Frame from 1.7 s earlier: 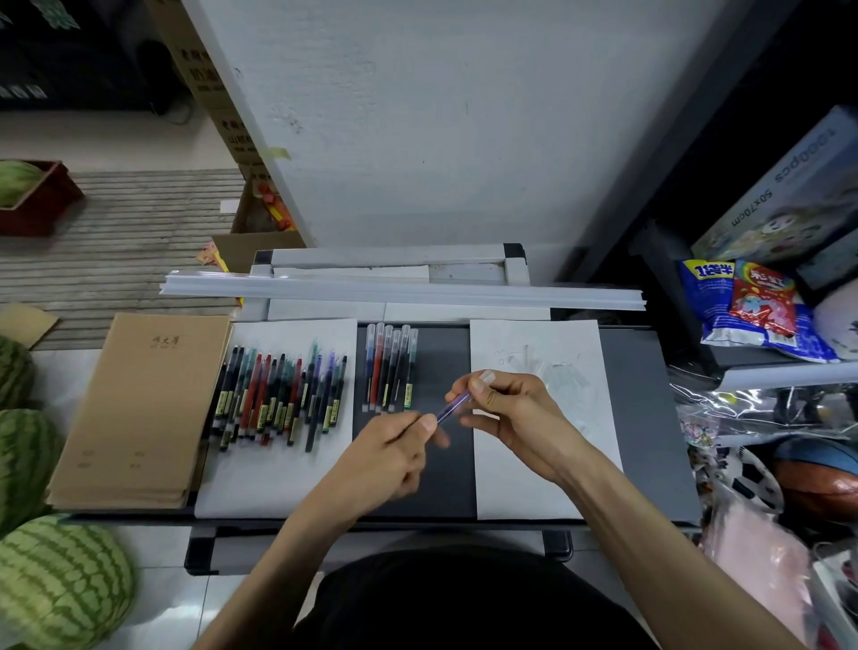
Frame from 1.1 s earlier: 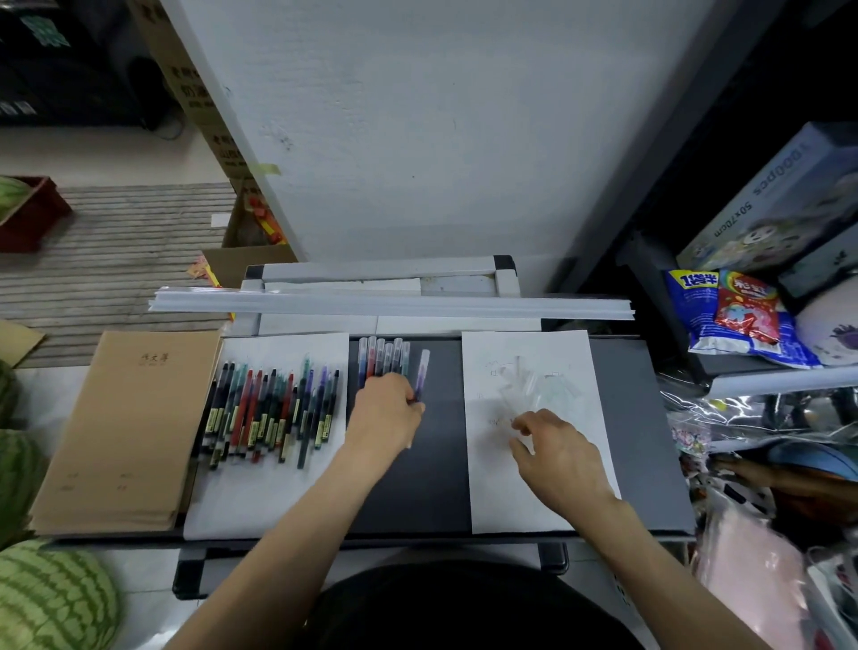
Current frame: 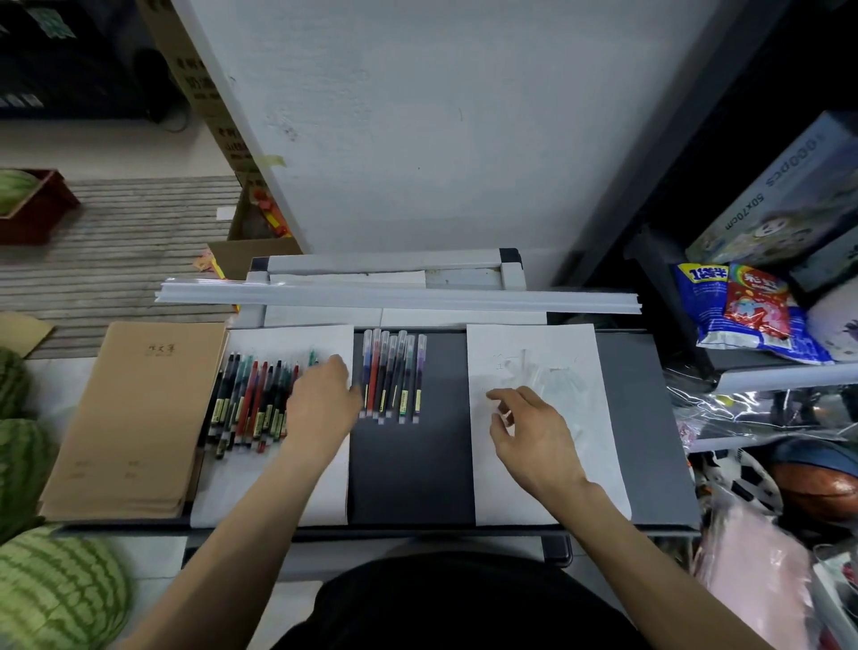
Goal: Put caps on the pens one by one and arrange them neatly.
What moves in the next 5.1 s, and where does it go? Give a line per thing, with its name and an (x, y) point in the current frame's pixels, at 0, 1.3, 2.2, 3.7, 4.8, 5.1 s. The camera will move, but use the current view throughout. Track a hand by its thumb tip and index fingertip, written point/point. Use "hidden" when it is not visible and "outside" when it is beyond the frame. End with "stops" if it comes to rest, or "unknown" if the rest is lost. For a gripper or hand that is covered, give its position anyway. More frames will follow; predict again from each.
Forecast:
black gel pen: hidden (376, 397) (449, 434) (459, 439) (435, 397) (433, 386)
clear pen cap: hidden (484, 401) (500, 409) (501, 416) (431, 351) (430, 355)
left hand: (348, 383)/(342, 384) (376, 398)/(390, 408) (458, 429)/(463, 442) (472, 429)/(480, 448) (433, 376)/(430, 380) (404, 373)/(401, 383)
right hand: (498, 416)/(489, 396) (482, 409)/(475, 407) (503, 395)/(490, 421) (475, 416)/(476, 428) (528, 468)/(529, 461) (523, 449)/(527, 444)

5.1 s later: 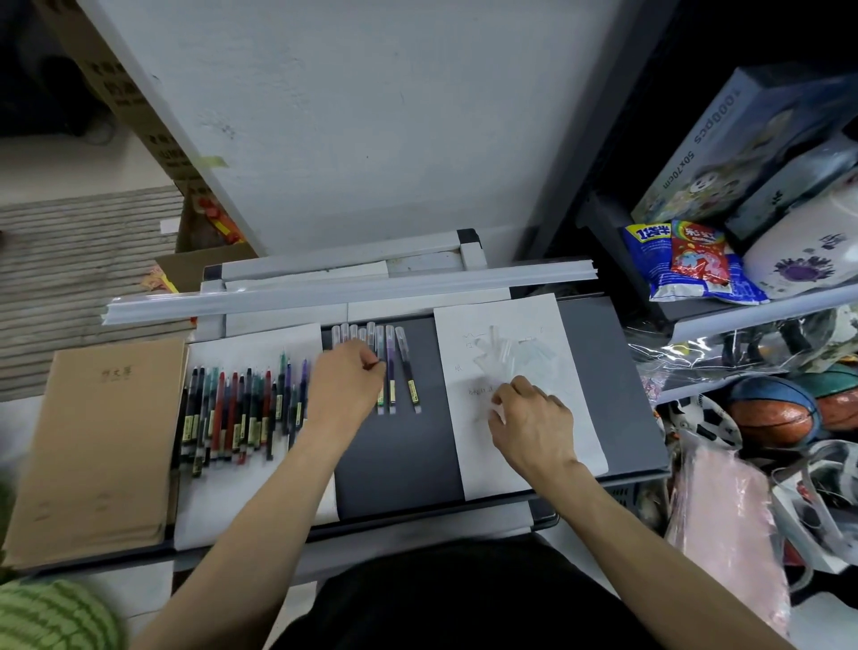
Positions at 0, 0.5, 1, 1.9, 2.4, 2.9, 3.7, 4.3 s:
teal gel pen: (311, 409) (321, 403) (330, 397) (425, 426) (433, 437) (421, 387) (412, 371) (407, 369)
clear pen cap: hidden (467, 394) (445, 392) (444, 411) (452, 403) (418, 349) (410, 337) (407, 340)
left hand: (377, 363)/(375, 372) (311, 402)/(299, 400) (339, 401)/(337, 405) (421, 417)/(437, 436) (440, 412)/(447, 442) (416, 369)/(412, 393) (406, 360)/(397, 360) (324, 391)/(317, 385)
right hand: (502, 420)/(504, 415) (458, 393)/(464, 395) (453, 398)/(444, 391) (456, 388)/(440, 399) (461, 380)/(443, 389) (512, 414)/(512, 396) (516, 429)/(514, 428) (474, 393)/(461, 379)

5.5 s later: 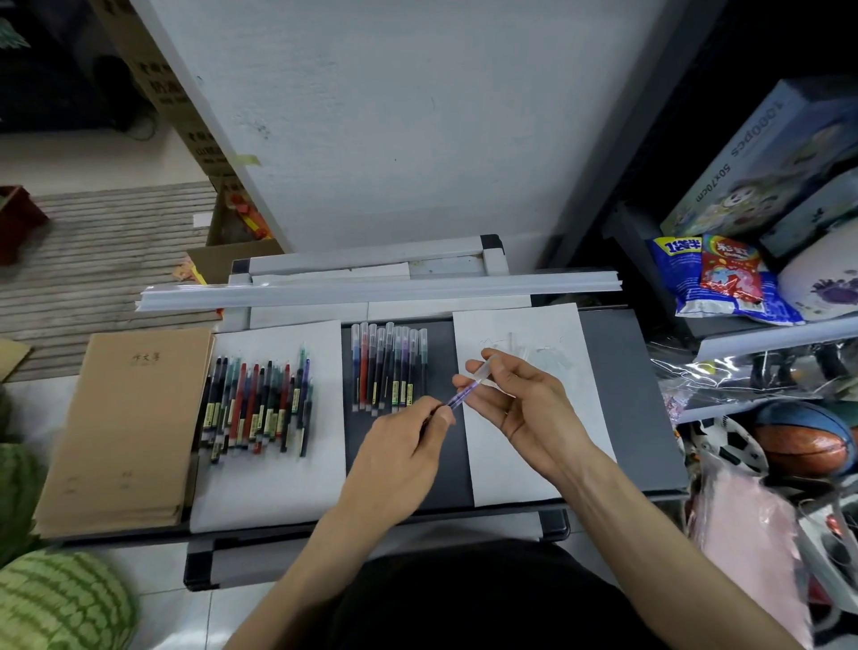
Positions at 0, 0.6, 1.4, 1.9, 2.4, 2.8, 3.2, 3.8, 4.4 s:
purple gel pen: (442, 410) (444, 411) (426, 406) (345, 370) (360, 379) stops
green gel pen: (307, 405) (307, 405) (307, 405) hidden hidden hidden hidden (318, 387) (424, 414)
clear pen cap: (483, 370) (470, 381) (448, 389) (347, 346) (355, 348) stops
clear pen cap: hidden hidden hidden hidden hidden hidden (516, 411) (494, 413) (474, 378)
left hand: (444, 406)/(447, 427) (442, 408)/(455, 432) (432, 406)/(435, 409) (347, 367)/(339, 363) (359, 377)/(360, 377) (306, 389)/(306, 392) (307, 394)/(302, 398) (337, 383)/(345, 370) (441, 403)/(445, 438)
right hand: (493, 365)/(478, 361) (475, 380)/(466, 373) (480, 389)/(474, 385) (541, 443)/(534, 415) (539, 433)/(529, 414) (507, 421)/(525, 424) (509, 415)/(508, 417) (489, 408)/(472, 403) (487, 348)/(469, 364)

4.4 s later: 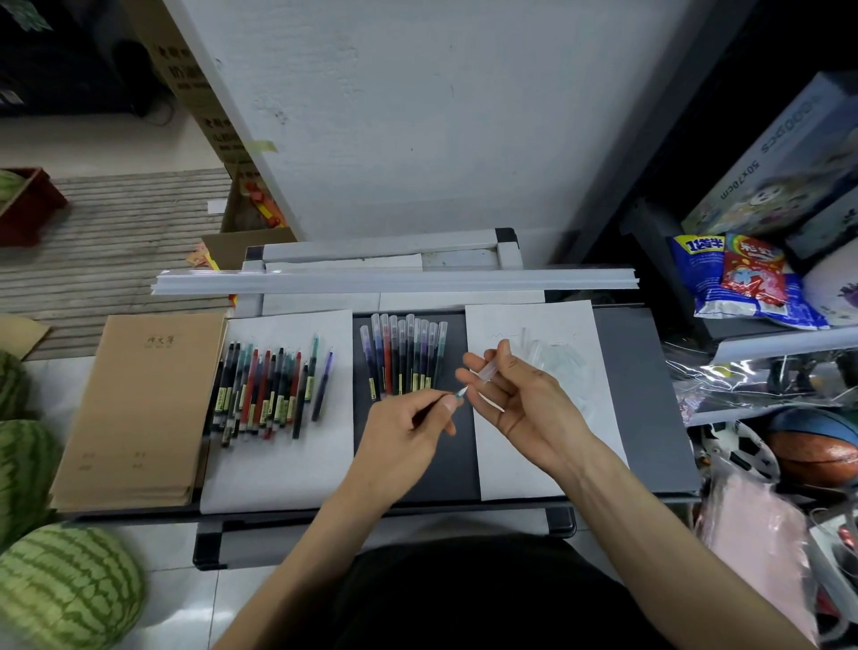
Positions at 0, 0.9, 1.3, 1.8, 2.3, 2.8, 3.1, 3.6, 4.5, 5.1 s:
green gel pen: (436, 406) (436, 395) (435, 409) (345, 366) (371, 379) stops
purple gel pen: (322, 386) (322, 386) (322, 386) (326, 380) (330, 376) (333, 373) (353, 380) (418, 408) (429, 415) (434, 407)
clear pen cap: (487, 371) (466, 378) (456, 393) (349, 356) (364, 345) stops
clear pen cap: hidden hidden hidden hidden hidden hidden (474, 364) (462, 370) (460, 380) (456, 376)
left hand: (452, 396)/(455, 431) (453, 379)/(463, 412) (436, 411)/(435, 432) (351, 362)/(339, 354) (364, 373)/(358, 361) (330, 386)/(327, 400) (359, 383)/(359, 382) (417, 404)/(435, 413) (428, 400)/(449, 420) (436, 395)/(449, 408)
right hand: (501, 342)/(481, 358) (470, 356)/(453, 371) (492, 373)/(483, 386) (544, 423)/(542, 406) (527, 405)/(513, 382) (496, 393)/(487, 374) (467, 374)/(466, 368) (470, 360)/(465, 363) (463, 378)/(454, 373) (468, 382)/(459, 390)

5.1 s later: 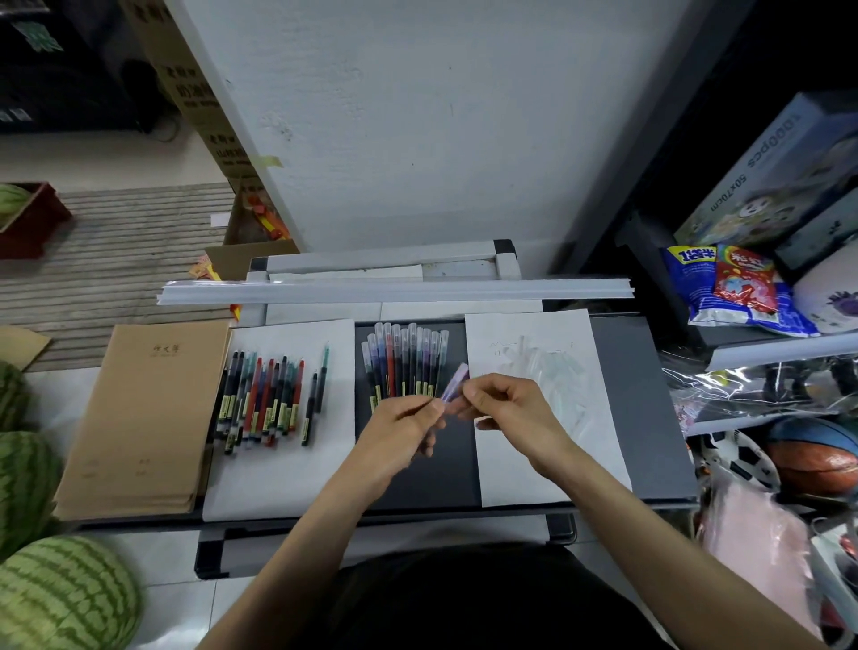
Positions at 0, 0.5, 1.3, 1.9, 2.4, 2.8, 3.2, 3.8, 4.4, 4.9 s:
purple gel pen: (437, 406) (349, 385) (364, 380) stops
teal gel pen: (320, 381) (320, 381) (320, 381) (319, 370) (369, 366) (442, 385) (446, 389) (455, 393) (376, 396) (357, 391)
clear pen cap: (457, 378) (350, 359) (359, 351) stops
clear pen cap: hidden hidden (519, 417) (507, 406) (517, 385) (508, 374) (492, 367) (478, 374) (379, 369) (353, 365)
left hand: (437, 401)/(450, 413) (349, 379)/(342, 375) (360, 379)/(349, 371) (313, 390)/(308, 399) (367, 379)/(367, 379) (441, 389)/(444, 405) (447, 390)/(451, 407) (452, 388)/(468, 418) (377, 381)/(383, 389) (353, 380)/(343, 381)
right hand: (469, 388)/(460, 396) (549, 455)/(531, 429) (508, 426)/(507, 416) (492, 412)/(488, 393) (500, 394)/(495, 391) (518, 358)/(497, 371) (509, 349)/(481, 356) (489, 351)/(472, 370) (511, 423)/(505, 423) (566, 455)/(558, 437)

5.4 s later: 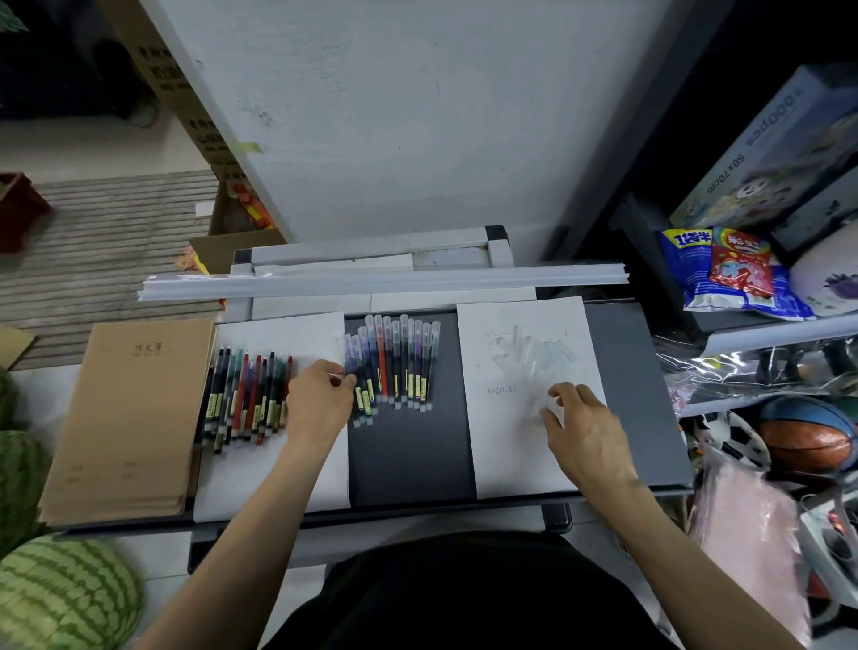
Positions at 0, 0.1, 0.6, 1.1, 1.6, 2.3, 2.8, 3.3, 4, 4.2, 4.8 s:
black gel pen: hidden hidden (311, 397) (347, 396) (437, 408) (443, 405) (454, 408) (363, 373) (339, 368) (340, 372) (341, 385)
clear pen cap: hidden hidden (545, 396) (511, 375) (497, 373) (472, 389) (476, 388) (370, 350) (334, 339) (334, 341) (333, 351)
left hand: (348, 372)/(338, 371) (348, 375)/(337, 371) (310, 404)/(299, 392) (351, 398)/(357, 393) (442, 402)/(456, 412) (445, 402)/(451, 436) (454, 402)/(472, 420) (363, 378)/(362, 372) (341, 363)/(341, 373) (337, 377)/(339, 394) (288, 393)/(284, 406)
right hand: (549, 409)/(556, 394) (547, 402)/(554, 388) (543, 403)/(540, 383) (520, 376)/(500, 383) (503, 363)/(487, 372) (486, 373)/(469, 377) (484, 372)/(469, 377) (524, 419)/(526, 401) (583, 450)/(552, 423) (576, 439)/(549, 420) (503, 422)/(498, 405)

